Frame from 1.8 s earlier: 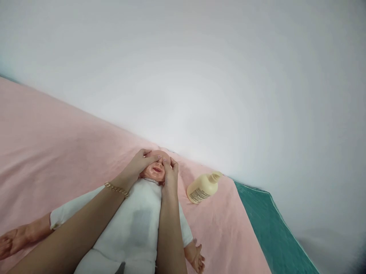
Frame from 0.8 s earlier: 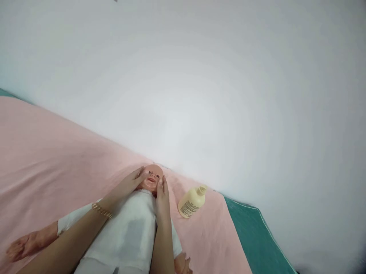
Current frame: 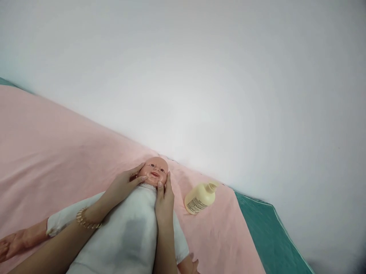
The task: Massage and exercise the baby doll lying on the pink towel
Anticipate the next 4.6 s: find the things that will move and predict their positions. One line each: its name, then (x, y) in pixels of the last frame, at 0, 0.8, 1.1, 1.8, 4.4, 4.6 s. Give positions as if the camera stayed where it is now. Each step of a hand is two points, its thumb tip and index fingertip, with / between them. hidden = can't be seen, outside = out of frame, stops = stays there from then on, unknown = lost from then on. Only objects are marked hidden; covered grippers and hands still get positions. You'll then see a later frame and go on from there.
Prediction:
left hand: (145, 174)/(145, 162) (151, 175)/(147, 162) (148, 171)/(147, 159) (153, 176)/(151, 163) unknown

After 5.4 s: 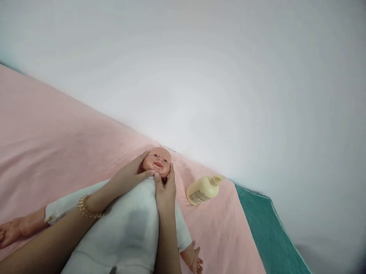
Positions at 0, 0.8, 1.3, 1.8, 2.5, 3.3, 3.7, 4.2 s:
left hand: (155, 167)/(152, 153) (151, 159)/(152, 151) (154, 166)/(152, 155) (148, 158)/(148, 151) (215, 174)/(206, 182) (220, 168)/(215, 181) (214, 174)/(207, 175) (162, 220)/(175, 184)
right hand: (158, 170)/(172, 162) (169, 170)/(172, 162) (162, 171)/(172, 162) (169, 173)/(172, 162) (225, 200)/(222, 176) (220, 194)/(220, 174) (228, 194)/(221, 170) (176, 199)/(162, 163)

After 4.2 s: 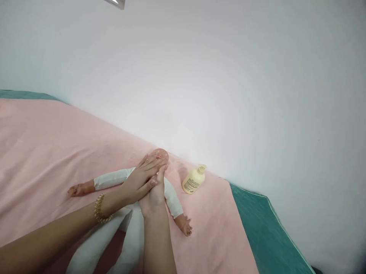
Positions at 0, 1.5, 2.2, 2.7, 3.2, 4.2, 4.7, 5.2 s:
baby doll in white outfit: (137, 202) (143, 197) stops
left hand: (158, 177)/(167, 163) (148, 194)/(156, 183) (131, 171)/(136, 167) (140, 173)/(146, 169) (149, 203)/(158, 196) (132, 171)/(135, 170) unknown
right hand: (165, 165)/(159, 150) (148, 210)/(166, 176) (124, 195)/(130, 176) (143, 197)/(162, 176) (149, 214)/(163, 178) (140, 185)/(149, 169) (148, 205)/(163, 176) (147, 210)/(162, 177)

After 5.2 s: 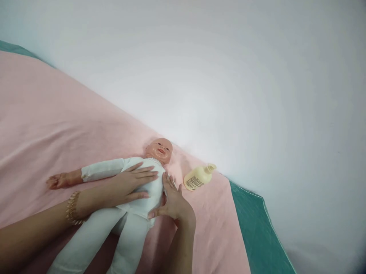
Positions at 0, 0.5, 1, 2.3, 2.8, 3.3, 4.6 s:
baby doll in white outfit: (141, 192) (139, 191) (137, 192) (137, 188) (137, 194) (135, 198) (139, 188)
left hand: (149, 185)/(155, 174) (132, 162)/(138, 154) (131, 161)/(137, 154) unknown
right hand: (145, 213)/(165, 173) (127, 208)/(144, 174) (128, 188)/(146, 165) (194, 220)/(191, 205) (203, 204)/(201, 195) (154, 207)/(156, 195) (203, 206)/(202, 199)

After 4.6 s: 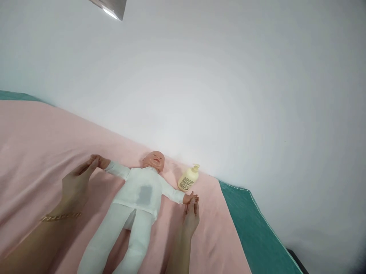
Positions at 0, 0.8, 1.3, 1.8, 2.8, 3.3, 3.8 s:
right hand: (194, 197)/(194, 194) (151, 202)/(148, 195) (192, 197)/(192, 193) (191, 197)/(193, 192) (151, 203)/(152, 196) (192, 200)/(191, 196) (190, 197)/(193, 194)

